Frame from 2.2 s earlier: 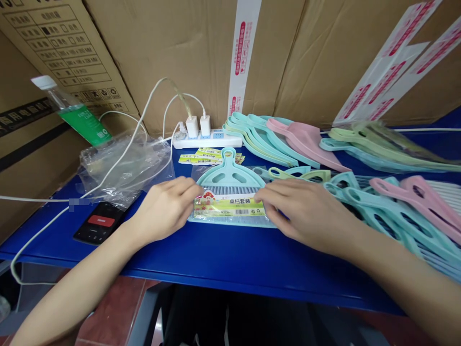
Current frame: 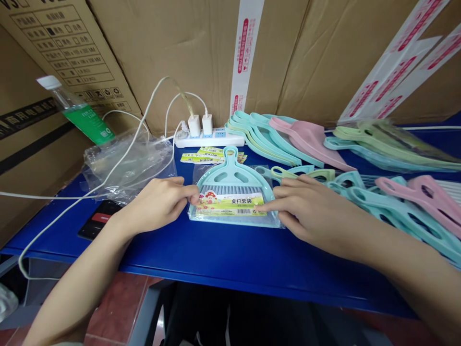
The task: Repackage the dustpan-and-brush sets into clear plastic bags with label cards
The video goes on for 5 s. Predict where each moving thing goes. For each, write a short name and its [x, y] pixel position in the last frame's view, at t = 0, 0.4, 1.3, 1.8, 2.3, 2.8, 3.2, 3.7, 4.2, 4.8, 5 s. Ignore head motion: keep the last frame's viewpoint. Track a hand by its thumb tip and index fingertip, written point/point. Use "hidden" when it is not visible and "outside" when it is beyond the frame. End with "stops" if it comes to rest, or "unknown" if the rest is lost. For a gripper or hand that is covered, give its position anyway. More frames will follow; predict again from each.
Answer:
left hand: [181, 195]/[192, 205] [182, 194]/[192, 205] [182, 188]/[191, 190] [195, 186]/[189, 193] [207, 197]/[193, 190] [202, 197]/[193, 190] [198, 197]/[195, 193] [208, 204]/[225, 205] [202, 204]/[221, 208] [201, 202]/[216, 209] [203, 202]/[215, 207]
right hand: [278, 204]/[256, 213] [285, 199]/[271, 214] [279, 198]/[281, 211] [275, 188]/[278, 200] [247, 214]/[230, 208] [243, 217]/[225, 209] [244, 217]/[229, 209] [243, 217]/[226, 211] [244, 215]/[232, 211] [248, 209]/[244, 216] [248, 208]/[243, 213]

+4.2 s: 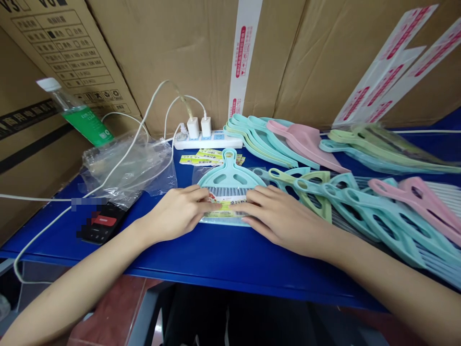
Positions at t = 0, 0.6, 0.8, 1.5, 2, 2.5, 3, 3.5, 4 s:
right hand: [243, 216]/[231, 213] [247, 210]/[243, 217] [247, 209]/[241, 215] [240, 216]/[231, 211] [237, 221]/[227, 210] [241, 214]/[233, 212] [240, 219]/[228, 210] stops

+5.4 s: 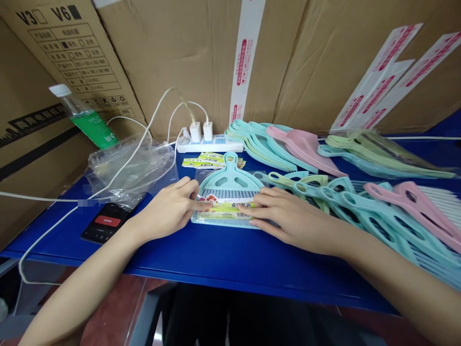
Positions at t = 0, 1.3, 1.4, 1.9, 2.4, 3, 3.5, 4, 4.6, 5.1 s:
left hand: [193, 201]/[211, 208] [181, 200]/[202, 208] [180, 199]/[201, 208] [181, 200]/[200, 210] [179, 200]/[200, 209] [180, 200]/[200, 209] [180, 199]/[200, 209] [179, 200]/[200, 208] [181, 199]/[196, 209] [198, 201]/[193, 210]
right hand: [248, 219]/[232, 214] [253, 214]/[250, 223] [254, 215]/[249, 224] [255, 213]/[250, 222] [259, 209]/[263, 221] [261, 206]/[269, 219] [264, 202]/[274, 217] [264, 199]/[274, 214] [265, 197]/[276, 211] [270, 202]/[275, 203]

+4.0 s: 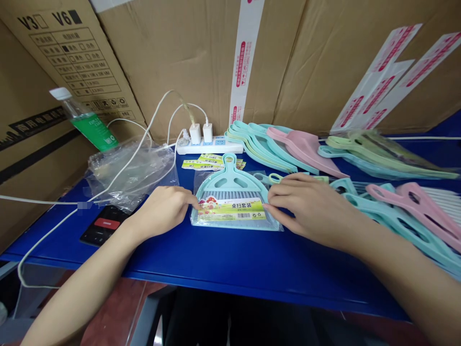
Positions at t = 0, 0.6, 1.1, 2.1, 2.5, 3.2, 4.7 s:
left hand: [179, 202]/[200, 210] [181, 201]/[196, 211] [198, 203]/[193, 212] [192, 203]/[193, 205] [190, 203]/[193, 204] [203, 195]/[193, 204] [197, 189]/[187, 197]
right hand: [265, 201]/[275, 216] [266, 199]/[277, 213] [271, 204]/[276, 205] [271, 201]/[276, 205] [271, 197]/[268, 200] [254, 209]/[238, 211] [268, 187]/[277, 200]

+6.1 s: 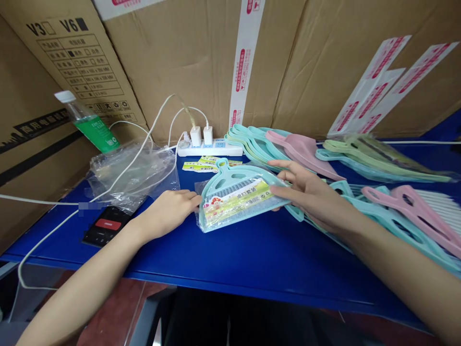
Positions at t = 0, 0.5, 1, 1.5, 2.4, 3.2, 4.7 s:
bagged teal dustpan-and-brush set with label: [236, 195] [247, 209] [252, 223] [263, 237] [273, 238] [263, 218] hidden
left hand: [197, 206]/[192, 213] [196, 194]/[183, 202] [196, 194]/[190, 199] [197, 191]/[199, 196] [215, 212]/[223, 205] [211, 203]/[216, 195] unknown
right hand: [264, 186]/[260, 166] [278, 180]/[268, 161] [281, 180]/[265, 164] [286, 185]/[268, 163] [282, 183]/[267, 170] [311, 174]/[310, 166] [287, 170]/[290, 153]

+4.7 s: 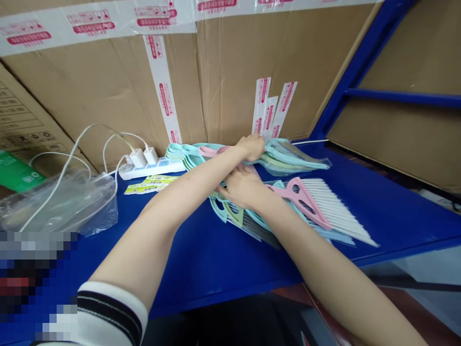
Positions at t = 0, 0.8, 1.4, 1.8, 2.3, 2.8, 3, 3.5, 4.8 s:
pink dustpan: [215, 151] [215, 151] [215, 151] [215, 151] [228, 160] [196, 163] [176, 188] [162, 264] [124, 290]
pink brush with white bristles: [311, 201] [311, 201] [311, 201] [311, 201] [311, 201] [294, 203] [275, 205] [222, 224] [193, 244]
right hand: [208, 184]/[215, 168] [210, 183]/[219, 169] [213, 182]/[220, 168] [253, 174]/[244, 173] [269, 199]/[271, 188] [254, 179]/[258, 185] [230, 174]/[232, 181] [157, 218]/[146, 206] [179, 206]/[181, 207]

